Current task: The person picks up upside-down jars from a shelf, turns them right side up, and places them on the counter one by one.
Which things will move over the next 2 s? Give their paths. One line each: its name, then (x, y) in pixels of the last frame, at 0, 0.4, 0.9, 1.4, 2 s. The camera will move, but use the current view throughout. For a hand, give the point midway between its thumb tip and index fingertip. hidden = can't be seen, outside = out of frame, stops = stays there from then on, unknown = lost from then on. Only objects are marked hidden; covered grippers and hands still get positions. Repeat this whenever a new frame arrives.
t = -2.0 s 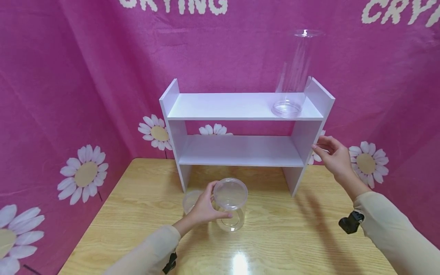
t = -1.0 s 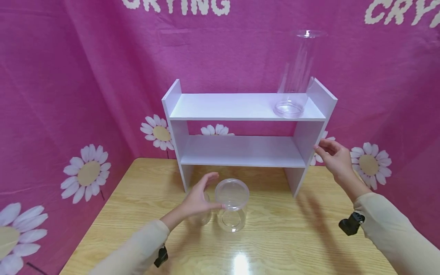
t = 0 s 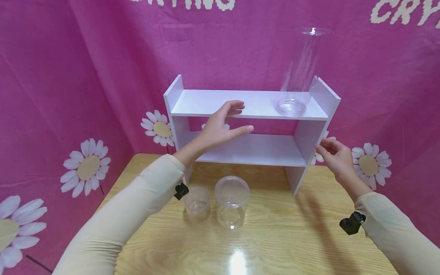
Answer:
left hand: (249, 116) (269, 83) (300, 45) (310, 41) (302, 38)

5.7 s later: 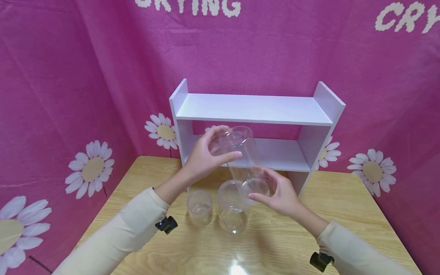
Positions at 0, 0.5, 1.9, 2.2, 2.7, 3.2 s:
tall clear plastic jar with lid: (246, 164) (246, 164) (245, 177) (247, 174) (249, 168) (259, 169)
left hand: (236, 139) (245, 151) (244, 178) (240, 171) (240, 171) (251, 175)
right hand: (253, 180) (260, 179) (265, 180) (266, 177) (278, 165) (277, 157)

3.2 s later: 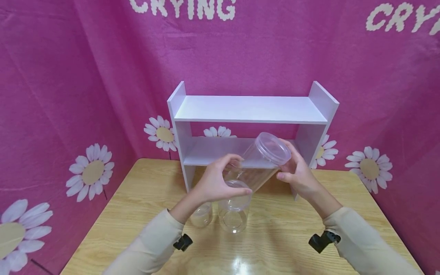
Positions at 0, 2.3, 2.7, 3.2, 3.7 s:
tall clear plastic jar with lid: (256, 167) hidden (289, 197) (284, 204) (282, 208)
left hand: (249, 174) (180, 150) (182, 148) (183, 145) (184, 144)

